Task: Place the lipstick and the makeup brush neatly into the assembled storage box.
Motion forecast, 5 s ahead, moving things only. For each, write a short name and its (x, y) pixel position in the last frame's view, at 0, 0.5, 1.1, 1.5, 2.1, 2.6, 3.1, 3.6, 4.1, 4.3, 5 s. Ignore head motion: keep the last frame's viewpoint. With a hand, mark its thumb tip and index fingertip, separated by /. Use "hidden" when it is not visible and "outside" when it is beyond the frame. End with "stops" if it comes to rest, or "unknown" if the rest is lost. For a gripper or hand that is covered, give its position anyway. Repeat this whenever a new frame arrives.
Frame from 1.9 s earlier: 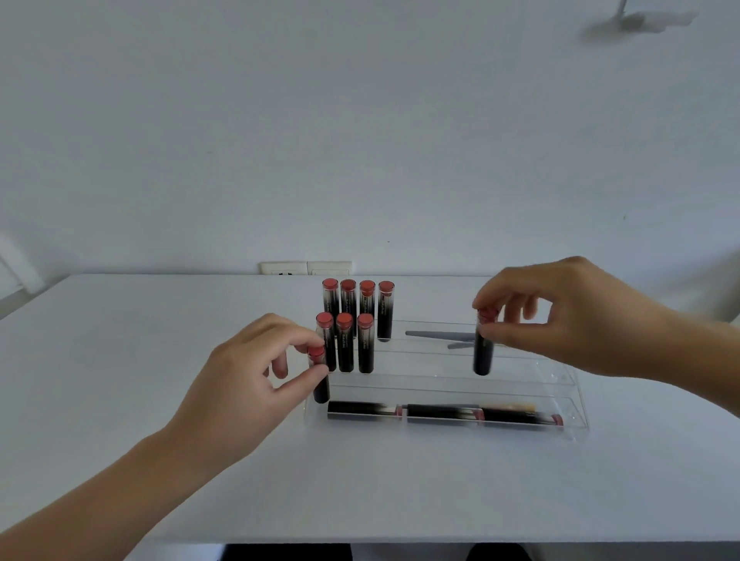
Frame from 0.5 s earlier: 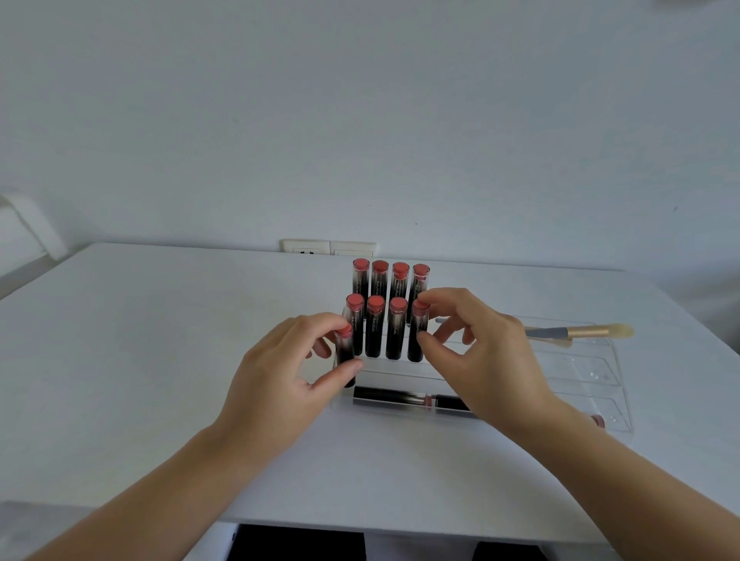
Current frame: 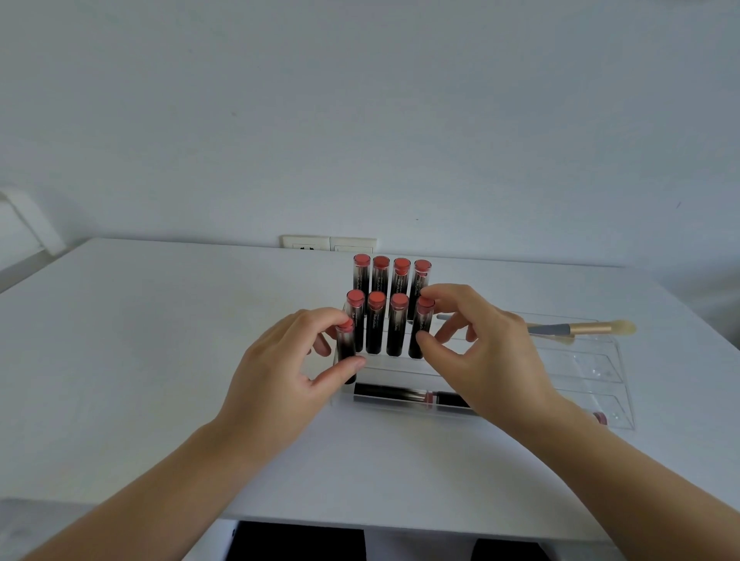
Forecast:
black lipstick tube with pink-red cap: (346, 350) (345, 351) (344, 353) (347, 356) (351, 363) (353, 363) (353, 364) (357, 365) (356, 366) (356, 365) (376, 366)
black lipstick tube with pink-red cap: (393, 394) (393, 394) (392, 393) (393, 394) (396, 394) (403, 390) (405, 394) (399, 393) (404, 391) (414, 392) (414, 397)
left hand: (360, 362)/(344, 320) (359, 362)/(342, 320) (352, 366)/(342, 323) (360, 370)/(349, 327) (364, 376)/(347, 336) (366, 378)/(342, 339) (364, 375)/(343, 339) (370, 374)/(348, 340) (372, 374)/(349, 339) (369, 375)/(351, 335) (388, 381)/(380, 341)
right hand: (424, 336)/(420, 301) (432, 334)/(435, 292) (427, 383)/(422, 381) (425, 390)/(423, 391) (431, 390)/(436, 377) (434, 406)/(446, 411) (434, 412)/(442, 398) (427, 401)/(438, 395) (423, 407)/(426, 385) (427, 408)/(441, 393) (431, 383)/(451, 389)

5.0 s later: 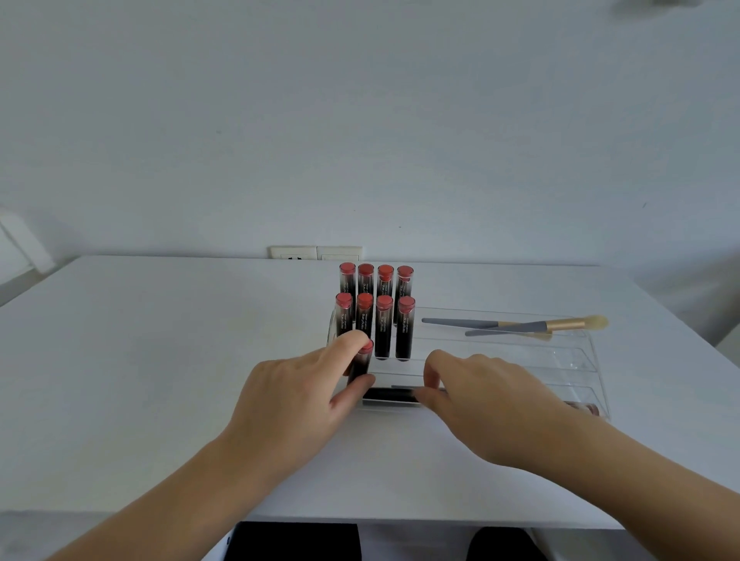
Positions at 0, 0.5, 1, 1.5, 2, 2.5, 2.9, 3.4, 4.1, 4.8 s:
black lipstick tube with pink-red cap: (360, 367) (353, 369) (342, 369) stops
black lipstick tube with pink-red cap: (398, 396) (405, 384) (403, 368) (383, 373) (371, 372) (366, 370) (364, 369) (364, 367) (361, 367) (357, 366)
left hand: (371, 381)/(363, 343) (369, 384)/(350, 342) (345, 382)/(346, 341) (345, 368)/(343, 343) (328, 360)/(343, 344) (337, 358)/(341, 339) (335, 363)/(337, 339) (335, 361)/(339, 338) (339, 371)/(336, 329) (339, 374)/(331, 335)
right hand: (413, 381)/(433, 387) (419, 361)/(438, 369) (405, 349)/(388, 331) (389, 361)/(377, 358) (379, 356)/(370, 349) (373, 359)/(367, 348) (364, 375)/(361, 345) (359, 367)/(362, 345) (356, 375)/(362, 345) (349, 375)/(359, 341)

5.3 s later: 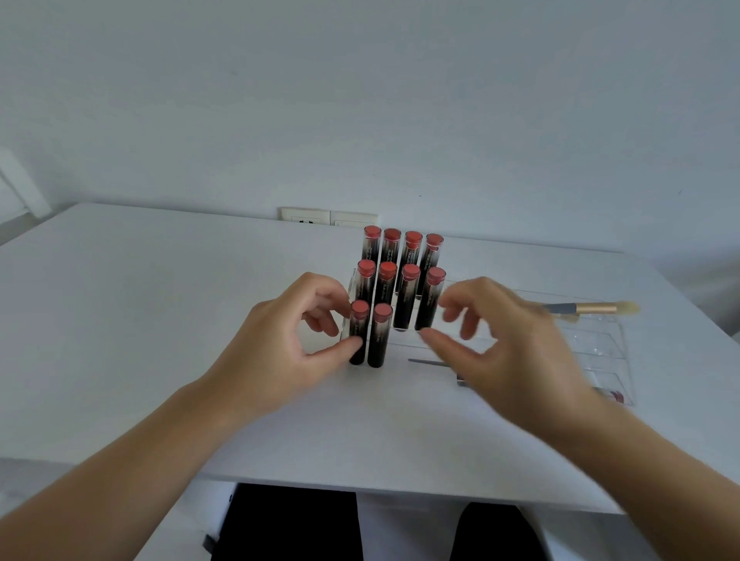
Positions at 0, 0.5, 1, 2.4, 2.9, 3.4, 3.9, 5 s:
black lipstick tube with pink-red cap: (358, 333) (398, 351) stops
black lipstick tube with pink-red cap: (464, 379) (540, 385) (515, 380) (456, 378) (451, 377) (449, 363) (446, 347) (409, 341)
black lipstick tube with pink-red cap: (609, 396) (581, 390) (584, 387) (589, 388) (585, 388) (584, 388) (596, 387) (549, 339)
left hand: (357, 343)/(345, 306) (550, 383)/(552, 375) (512, 366)/(514, 361) (449, 340)/(464, 364) (450, 348)/(450, 362) (468, 359)/(467, 352) (470, 334)/(470, 325) (425, 323)/(429, 323)
right hand: (425, 335)/(437, 313) (574, 386)/(572, 392) (563, 372)/(540, 371) (572, 371)/(535, 368) (573, 372)/(536, 371) (577, 372)/(541, 373) (576, 391)/(558, 380) (535, 335)/(560, 347)

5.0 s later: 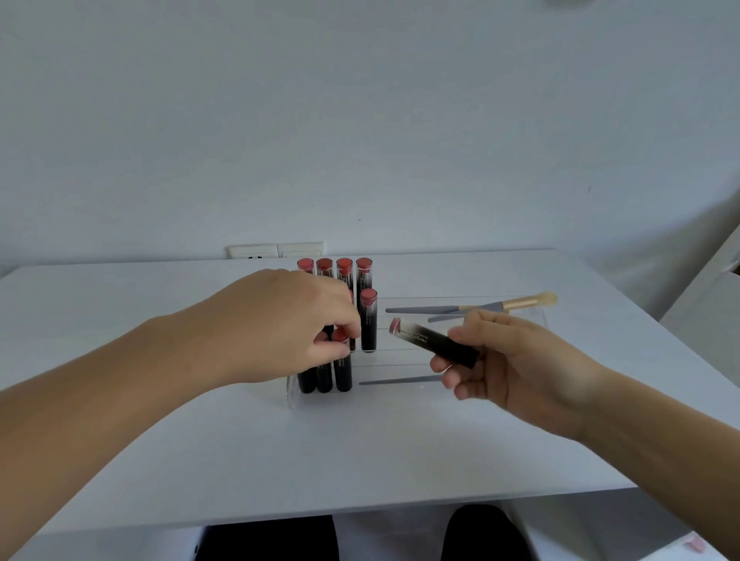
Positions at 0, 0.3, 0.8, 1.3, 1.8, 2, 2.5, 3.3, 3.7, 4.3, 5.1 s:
black lipstick tube with pink-red cap: (435, 342) (429, 365) (407, 341) (365, 360) (404, 355) (375, 353) (387, 361) (367, 361) stops
left hand: (352, 342)/(357, 341) (350, 346)/(358, 344) (348, 348)/(356, 340) (346, 349)/(350, 341) (346, 348)/(348, 340) (345, 350)/(350, 340) (346, 349)/(348, 342) (351, 354)/(355, 337) (351, 347)/(353, 333) (356, 360)/(371, 300) (331, 354)/(346, 318)
right hand: (447, 339)/(466, 347) (444, 373)/(414, 311) (410, 332)/(414, 301) (370, 360)/(369, 336) (410, 347)/(400, 331) (389, 349)/(386, 331) (401, 356)/(398, 341) (378, 352)/(361, 331) (376, 353)/(366, 335) stops

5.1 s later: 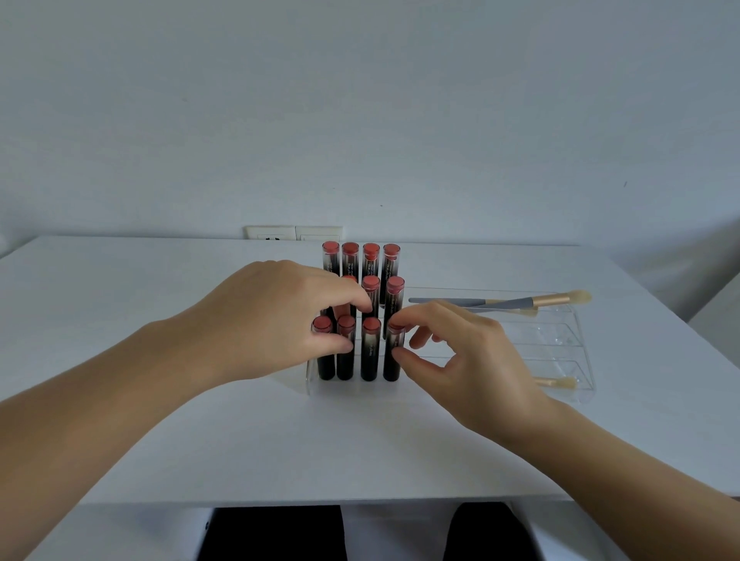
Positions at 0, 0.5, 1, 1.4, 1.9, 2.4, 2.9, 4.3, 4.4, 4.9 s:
large makeup brush with gray handle: (526, 303) (526, 303) (526, 303) (526, 303) (526, 303) (526, 303) (526, 303) (518, 321) (510, 321) (495, 338)
medium makeup brush with gray handle: (475, 302) (475, 302) (475, 302) (475, 302) (475, 302) (475, 302) (475, 302) (492, 304) (493, 307) (499, 307)
left hand: (354, 342)/(371, 306) (361, 343)/(364, 319) (361, 350)/(367, 317) (362, 345)/(369, 312) (381, 337)/(378, 324) (390, 342)/(391, 314) (433, 323)/(423, 303) (490, 279)/(509, 298) (487, 278)/(514, 300) (486, 283)/(531, 300)
right hand: (399, 348)/(392, 324) (396, 348)/(391, 325) (394, 352)/(390, 324) (396, 351)/(391, 323) (392, 343)/(389, 325) (397, 345)/(392, 324) (522, 280)/(512, 265) (558, 317)/(555, 317) (549, 319)/(544, 318) (546, 335)/(528, 322)

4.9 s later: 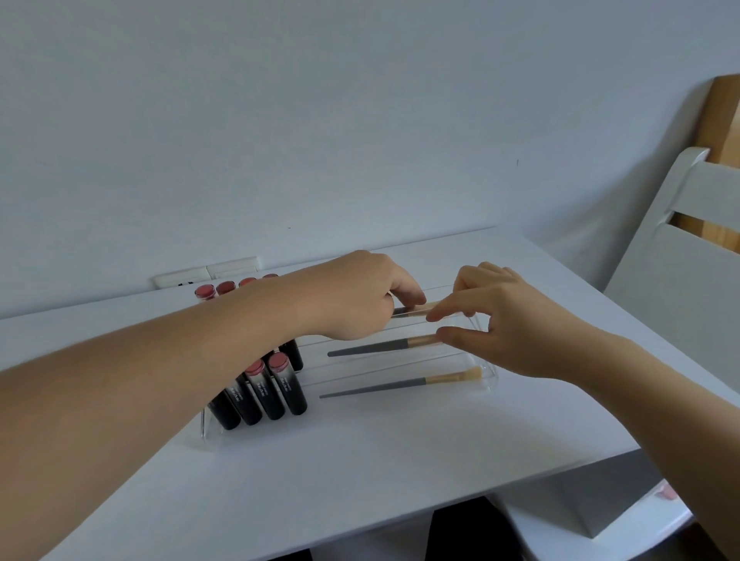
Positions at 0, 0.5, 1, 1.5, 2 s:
slim makeup brush with gray handle: (404, 384) (398, 385) (402, 399) stops
left hand: (378, 292)/(428, 299) (377, 292)/(420, 298) (337, 265)/(401, 277) (146, 264)/(179, 239) (157, 387)/(192, 365)
right hand: (436, 333)/(424, 322) (404, 388)/(402, 383) (408, 390)/(382, 386) (486, 297)/(480, 286) (470, 312)/(456, 302)

